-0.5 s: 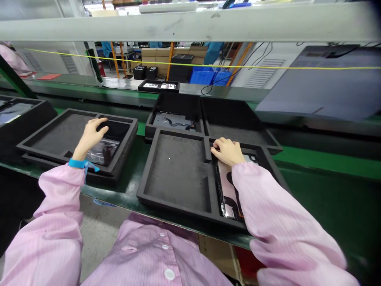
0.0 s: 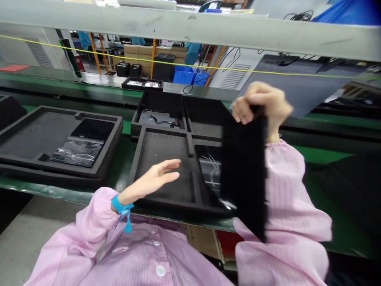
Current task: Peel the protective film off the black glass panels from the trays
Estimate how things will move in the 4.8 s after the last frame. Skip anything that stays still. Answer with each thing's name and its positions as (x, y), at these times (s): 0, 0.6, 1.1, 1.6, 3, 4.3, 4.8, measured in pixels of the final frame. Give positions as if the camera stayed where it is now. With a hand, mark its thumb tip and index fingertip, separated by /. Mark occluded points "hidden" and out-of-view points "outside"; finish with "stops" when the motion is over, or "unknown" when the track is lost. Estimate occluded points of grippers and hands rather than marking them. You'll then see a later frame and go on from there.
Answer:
black glass panel with clear film: (244, 171) (189, 192) (192, 200) (188, 211) (171, 180) hidden hidden
black glass panel with clear film: (211, 171) (211, 171) (211, 171) (211, 171) (211, 171) (220, 179) (228, 171)
left hand: (180, 175)/(183, 163) (175, 188)/(160, 157) (171, 193)/(157, 153) (168, 184)/(155, 153) (153, 159)/(153, 154) unknown
right hand: (244, 99)/(248, 109) (211, 140)/(204, 137) (266, 191)/(248, 202) (233, 207)/(209, 186) (195, 146)/(203, 157) (208, 146)/(214, 148) (230, 138)/(231, 139)

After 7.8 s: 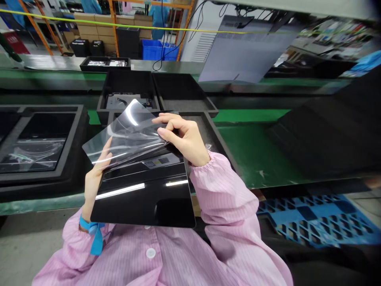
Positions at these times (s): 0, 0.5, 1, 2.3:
black glass panel with clear film: (144, 171) (162, 173) (173, 185) (144, 180)
left hand: (114, 151)/(114, 136) (119, 153)/(122, 142) (105, 154)/(113, 135) (95, 154)/(104, 138)
right hand: (158, 132)/(169, 143) (158, 136)/(168, 146) (178, 127)/(179, 137) (162, 158)/(159, 167)

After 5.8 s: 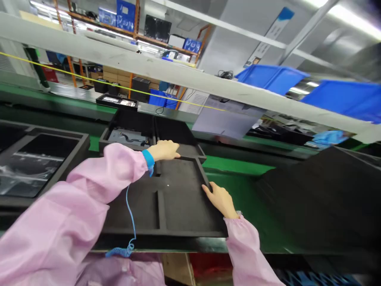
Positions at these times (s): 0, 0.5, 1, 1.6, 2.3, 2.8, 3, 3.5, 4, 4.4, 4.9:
black glass panel with clear film: hidden (126, 195) (126, 195) (127, 189) (126, 191) (137, 228) (132, 231) (134, 245) (134, 239) (126, 237) (129, 215)
black foam two-slot tray: (160, 191) (164, 145) (147, 137) stops
left hand: (178, 159)/(175, 153) outside/(96, 256) (97, 225)/(105, 219) (116, 214)/(121, 215) (117, 205)/(112, 191) (125, 235)/(126, 212) (119, 228)/(116, 195) (116, 258)/(106, 192) (117, 259)/(110, 192) (109, 196)/(113, 181) (109, 199)/(109, 187)
right hand: (203, 186)/(206, 185) (202, 155)/(202, 159) (165, 126)/(166, 124) (128, 213)/(122, 199) (170, 205)/(157, 199) (164, 174)/(161, 173) (154, 203)/(148, 204) (214, 247)/(210, 256) (187, 268)/(175, 270) (147, 228)/(147, 232) (155, 176)/(161, 188)

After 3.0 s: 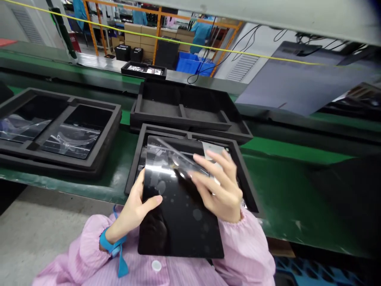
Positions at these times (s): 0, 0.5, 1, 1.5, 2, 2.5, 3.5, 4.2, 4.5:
black glass panel with clear film: (180, 199) (185, 212) (188, 207) (176, 203) (176, 184) (183, 182) (176, 190) (179, 180) (160, 153)
left hand: (164, 194)/(155, 165) (168, 219)/(149, 160) (169, 220)/(153, 161) (153, 164)/(152, 151) (150, 167)/(149, 156) (148, 148)/(151, 140) (144, 161)/(140, 133) unknown
right hand: (200, 176)/(194, 176) (289, 232)/(273, 238) (247, 244)/(234, 243) (201, 199)/(196, 202) (205, 147)/(212, 162) (207, 148)/(209, 160) (197, 146)/(199, 156) (188, 143)/(193, 153) (207, 150)/(193, 149)

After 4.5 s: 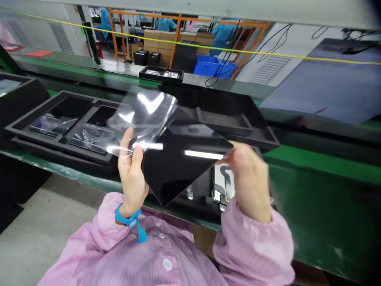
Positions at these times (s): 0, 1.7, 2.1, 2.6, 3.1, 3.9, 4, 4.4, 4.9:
black glass panel with clear film: (179, 151) (128, 140) (151, 145) (156, 162) (145, 146) (109, 130) (104, 127) (94, 121) (132, 134)
yellow sheet of red dot stickers: hidden outside (163, 61) (149, 133) (150, 135) (115, 123) (108, 122) (102, 120) (129, 120)
left hand: (141, 144)/(132, 129) (125, 145)/(122, 142) (137, 150)/(146, 140) (153, 156)/(160, 155) (153, 164)/(163, 163) (121, 157)/(129, 152) (115, 157)/(122, 149) (116, 160)/(120, 150) (127, 148)/(140, 149)
right hand: (226, 150)/(211, 150) outside (183, 98)/(174, 102) (163, 163)/(154, 159) (157, 161)/(154, 164) (174, 178)/(173, 181) (172, 182)/(170, 186) (164, 179)/(166, 187) (197, 165)/(195, 166)

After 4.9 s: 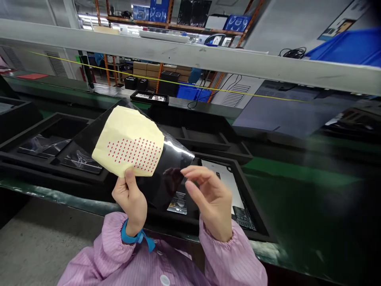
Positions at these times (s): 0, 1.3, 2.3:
black glass panel with clear film: (131, 155) (155, 157) (132, 159)
yellow sheet of red dot stickers: (129, 143) (152, 141) (257, 43)
left hand: (128, 168)/(137, 167) (153, 171)/(159, 174) (124, 149)/(101, 141)
right hand: (188, 180)/(187, 182) (181, 164)/(191, 141) (223, 75)/(213, 79)

